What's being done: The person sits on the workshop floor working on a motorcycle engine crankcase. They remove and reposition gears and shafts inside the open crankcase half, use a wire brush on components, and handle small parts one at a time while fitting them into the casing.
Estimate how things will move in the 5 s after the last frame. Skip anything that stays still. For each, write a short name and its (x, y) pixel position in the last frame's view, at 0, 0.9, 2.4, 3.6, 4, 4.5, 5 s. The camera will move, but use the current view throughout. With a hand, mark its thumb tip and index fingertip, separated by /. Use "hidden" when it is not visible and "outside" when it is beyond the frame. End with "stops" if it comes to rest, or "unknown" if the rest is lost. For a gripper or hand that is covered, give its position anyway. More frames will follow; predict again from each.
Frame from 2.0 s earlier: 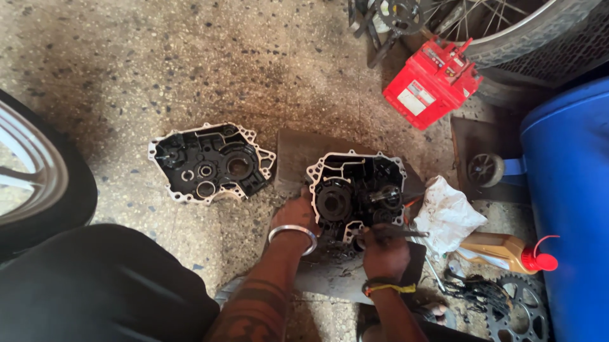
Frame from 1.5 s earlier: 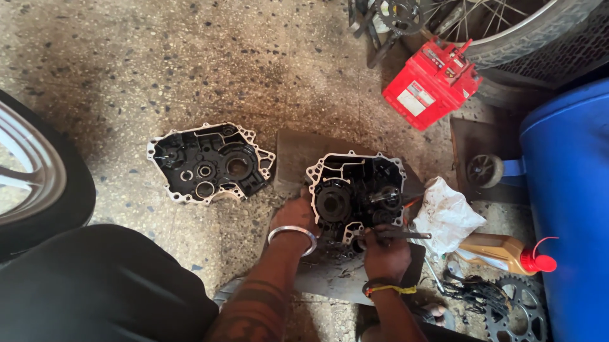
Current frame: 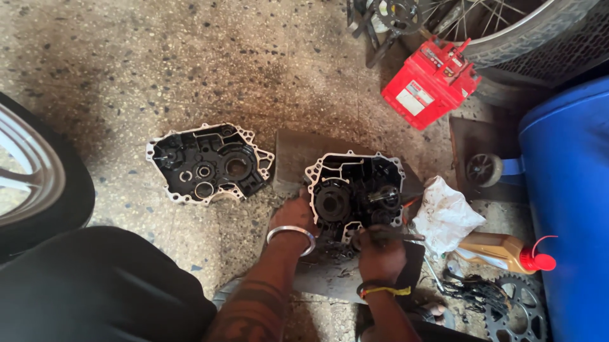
thin metal scraper blade: (394, 236) (396, 234) (392, 236) (378, 211) (379, 213) (374, 227) (375, 227)
left hand: (313, 231)/(303, 200) (312, 229)/(304, 197) (313, 230)/(304, 198) (314, 233)/(295, 177) stops
right hand: (360, 229)/(368, 230) (365, 231)/(372, 232) (360, 229)/(367, 232) (357, 224)/(365, 211) (356, 220)/(360, 215) (352, 232)/(352, 228) (352, 232)/(349, 229)

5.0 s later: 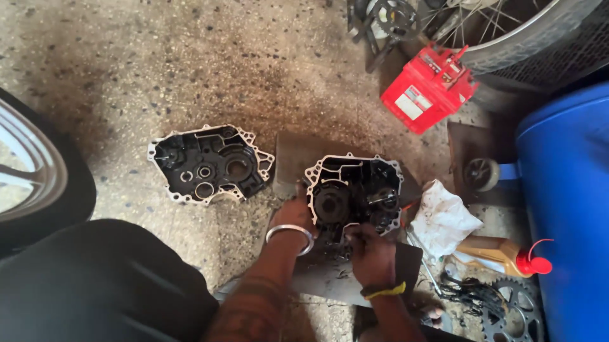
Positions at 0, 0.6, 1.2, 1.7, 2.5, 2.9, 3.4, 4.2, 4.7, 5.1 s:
thin metal scraper blade: (375, 229) (376, 231) (374, 228) (369, 233) (380, 251) outside outside outside outside outside
left hand: (310, 232)/(297, 180) (311, 234)/(296, 180) (309, 230)/(292, 179) (309, 235)/(290, 176) (311, 239)/(293, 185) (332, 214)/(329, 204) (336, 230)/(335, 226) (356, 284)/(351, 282) (353, 245)/(364, 237) (354, 262)/(363, 259)
right hand: (353, 234)/(350, 231) (355, 232)/(354, 230) (353, 232)/(353, 230) (350, 237)/(350, 234) (365, 272)/(370, 265) (568, 317)/(562, 311) outside outside outside outside

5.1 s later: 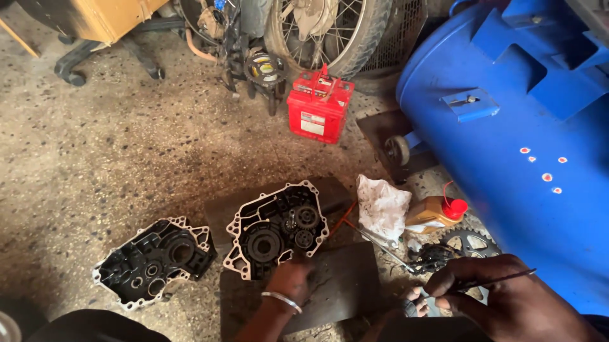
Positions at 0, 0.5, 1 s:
thin metal scraper blade: (481, 283) (446, 239) (381, 206)
small dark greasy engine part: hidden (357, 275) (344, 253)
left hand: (303, 276)/(311, 270) (345, 258)/(360, 247) (334, 248)/(323, 224)
right hand: (446, 304)/(432, 292) (406, 272)/(405, 261) (347, 233)/(348, 222)

